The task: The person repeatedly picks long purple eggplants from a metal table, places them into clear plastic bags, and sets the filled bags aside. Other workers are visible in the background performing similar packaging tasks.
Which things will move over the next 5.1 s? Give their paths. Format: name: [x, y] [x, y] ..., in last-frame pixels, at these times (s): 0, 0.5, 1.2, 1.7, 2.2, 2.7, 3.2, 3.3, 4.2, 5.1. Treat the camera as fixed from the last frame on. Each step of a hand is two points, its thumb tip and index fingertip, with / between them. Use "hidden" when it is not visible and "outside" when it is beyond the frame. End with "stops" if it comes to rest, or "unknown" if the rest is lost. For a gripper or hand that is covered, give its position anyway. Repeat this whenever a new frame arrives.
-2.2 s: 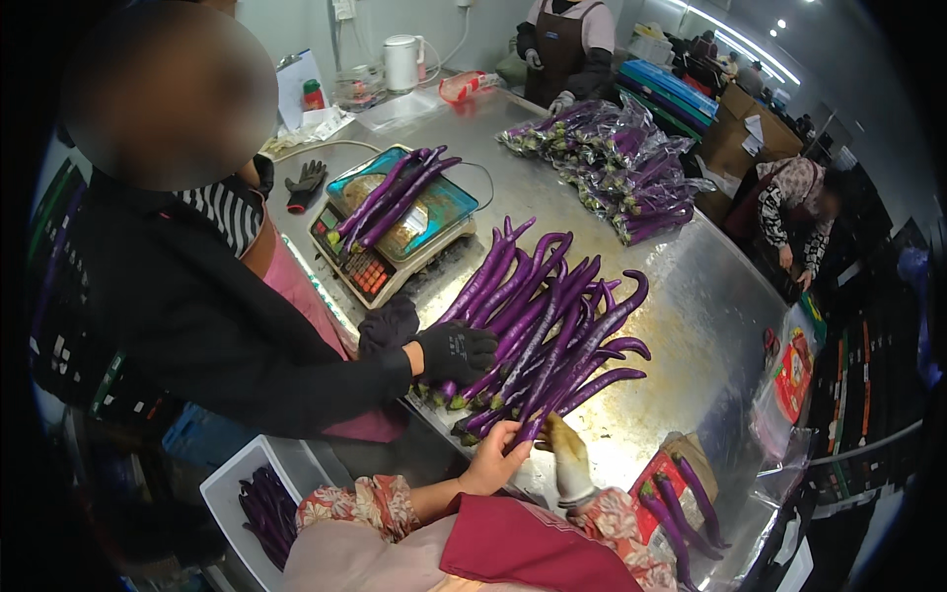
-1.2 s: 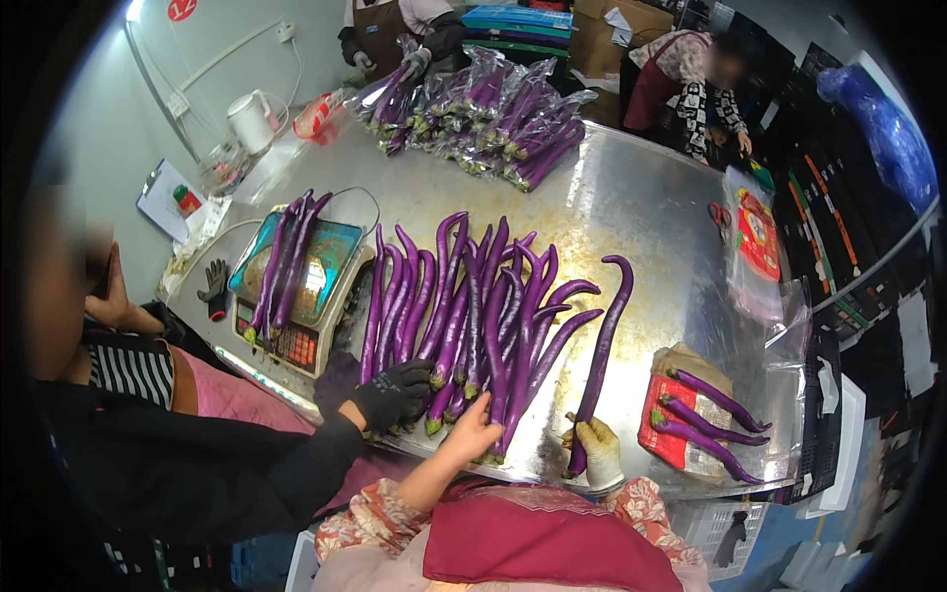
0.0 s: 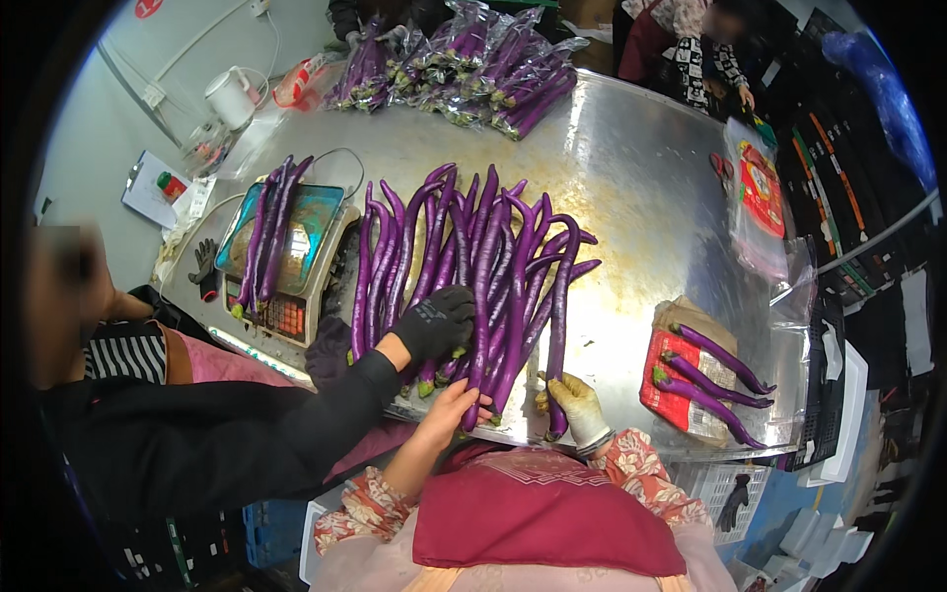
long purple eggplant with hooked tip: [558, 318] [568, 320] [591, 322] [623, 323] [625, 312] [608, 325] [610, 320] [609, 311] [508, 345] [458, 576]
long straight dark purple eggplant: [479, 229] [479, 229] [479, 229] [479, 229] [479, 229] [472, 248] [520, 242] [526, 247] [404, 406] outside
long glossy purple eggplant: [479, 308] [512, 287] [512, 287] [512, 287] [512, 287] [512, 287] hidden hidden hidden hidden
left hand: [477, 393]/[482, 382] [505, 390]/[525, 352] [488, 364]/[489, 329] [517, 389]/[520, 367] [469, 339]/[459, 317] [477, 284]/[460, 274] [506, 324]/[512, 291] [510, 336]/[512, 299] [490, 484]/[484, 439] outside
right hand: [553, 383]/[541, 381] [561, 386]/[550, 380] [578, 391]/[566, 381] [591, 406]/[593, 378] [584, 405]/[589, 371] [576, 411]/[578, 379] [583, 404]/[584, 373] [582, 399]/[583, 367] [574, 426]/[555, 405] [501, 578]/[483, 568]

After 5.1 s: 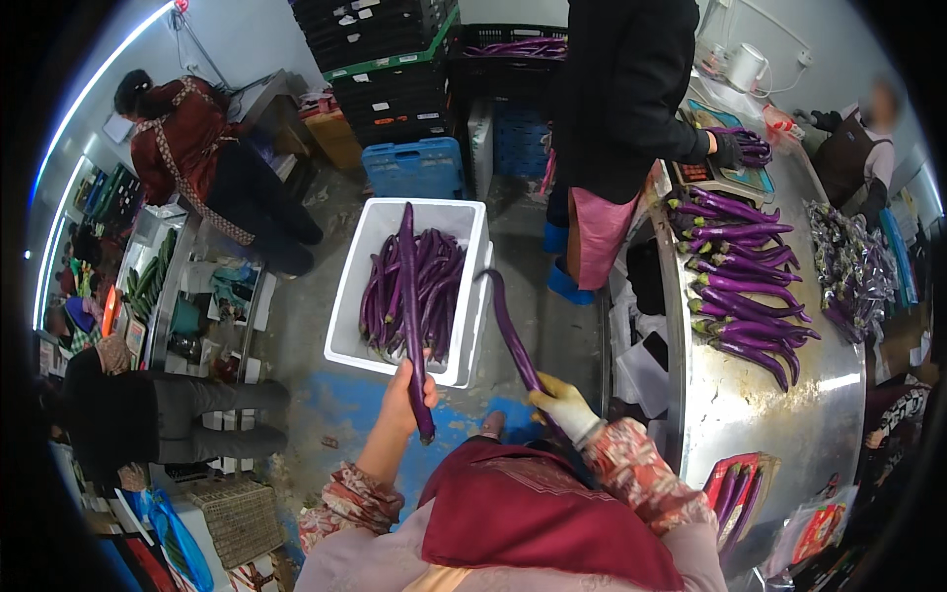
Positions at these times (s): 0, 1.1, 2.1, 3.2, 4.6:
long purple eggplant with hooked tip: [516, 349] [559, 310] [743, 445] [758, 417] [743, 523]
long straight dark purple eggplant: [413, 318] [538, 308] [740, 393] [755, 394] [755, 394]
left hand: [401, 359]/[426, 353] [511, 380]/[522, 346] [691, 409]/[707, 393] [745, 337]/[743, 346] [703, 454]/[724, 455]
right hand: [531, 394]/[527, 375] [520, 412]/[539, 359] [681, 466]/[703, 451] [703, 438]/[720, 425] [741, 501]/[742, 478]

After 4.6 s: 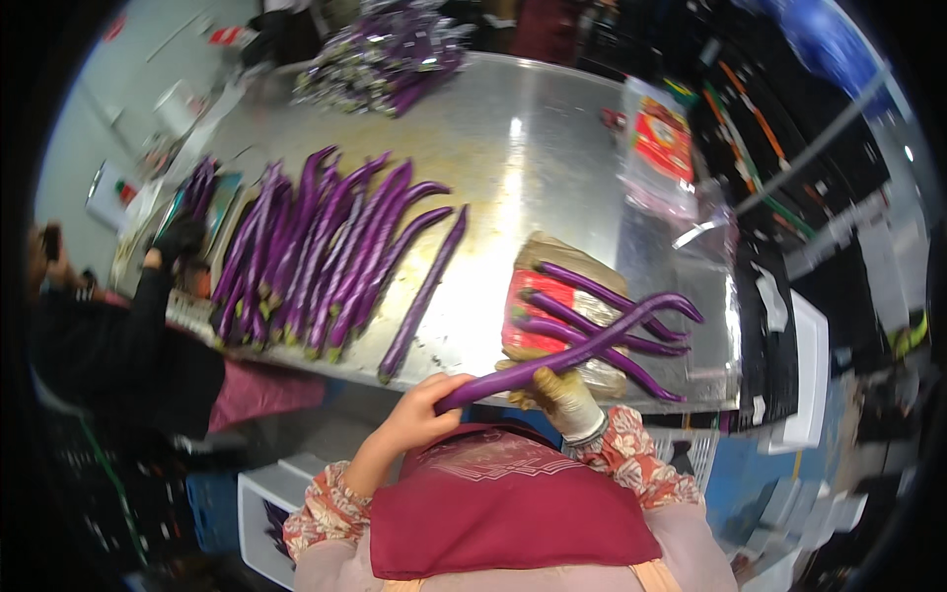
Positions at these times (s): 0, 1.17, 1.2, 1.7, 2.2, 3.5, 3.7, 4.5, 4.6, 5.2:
long purple eggplant with hooked tip: [577, 352] [614, 312] [620, 316] [648, 343] [661, 359] [745, 445] [742, 447] [690, 497] [682, 497] [676, 493]
bunch of three purple eggplants: [604, 329] [621, 333] [621, 332] [649, 354] [659, 367] [743, 454] [742, 456] [684, 506] [676, 506] [673, 500]
red and tan wrapping sheet: [564, 314] [576, 309] [572, 308] [563, 332] [554, 347] [669, 398] [672, 394] [691, 417] [687, 415] [672, 406]
clear plastic bag: hidden [708, 309] [708, 309] [708, 309] [708, 309] [711, 320] [710, 313] [737, 312] [743, 313] [720, 317]
left hand: [456, 411]/[469, 377] [543, 281]/[544, 279] [539, 285]/[540, 284] [527, 306]/[519, 303] [520, 321]/[515, 314] [681, 363]/[683, 344] [682, 342]/[680, 334] [712, 342]/[711, 341] [715, 343]/[716, 342] [691, 398]/[697, 392]
right hand: [533, 377]/[511, 349] [567, 313]/[570, 314] [567, 306]/[570, 307] [548, 310]/[557, 305] [545, 330]/[561, 329] [677, 397]/[670, 392] [680, 395]/[670, 390] [702, 401]/[690, 400] [698, 399]/[692, 394] [679, 392]/[675, 370]

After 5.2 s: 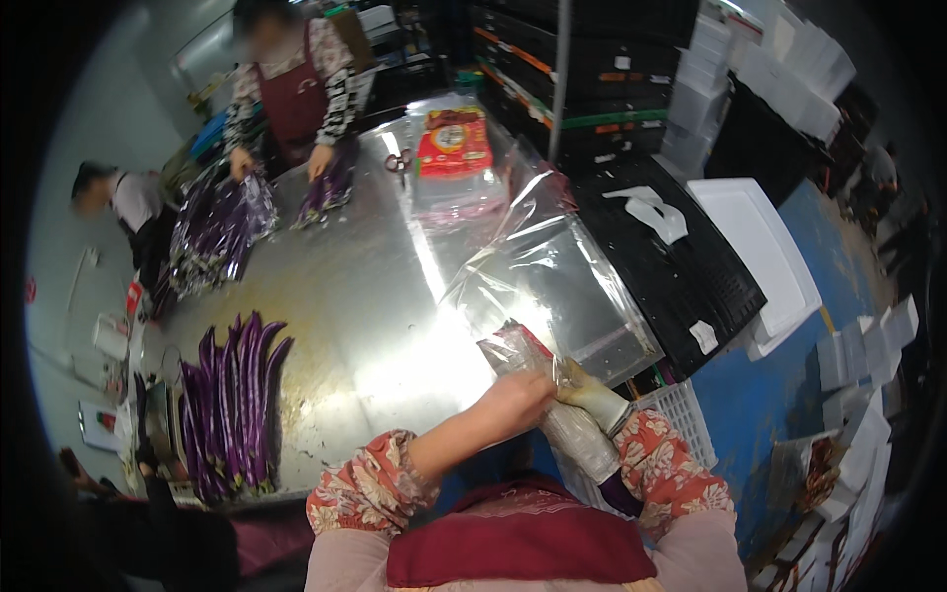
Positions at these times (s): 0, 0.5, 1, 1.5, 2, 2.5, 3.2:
long purple eggplant with hooked tip: [616, 491] [587, 534] [511, 533] [430, 562] [393, 574] hidden hidden
bunch of three purple eggplants: [621, 497] [602, 536] [520, 533] [439, 564] [397, 576] hidden hidden
red and tan wrapping sheet: [559, 407] [490, 532] [498, 544] [444, 572] [391, 570] [407, 575] [417, 572]
clear plastic bag: [506, 311] [401, 523] [471, 541] [413, 560] [372, 578] [391, 583] [394, 579]
left hand: [546, 402]/[550, 392] [453, 545]/[451, 542] [479, 548]/[479, 548] [420, 568]/[421, 565] [397, 579]/[398, 576] [399, 580]/[400, 576] [415, 570]/[414, 569]
right hand: [551, 393]/[551, 365] [464, 520]/[472, 524] [497, 524]/[508, 528] [440, 545]/[458, 552] [393, 567]/[381, 557] [418, 587]/[410, 577] [423, 589]/[417, 579]

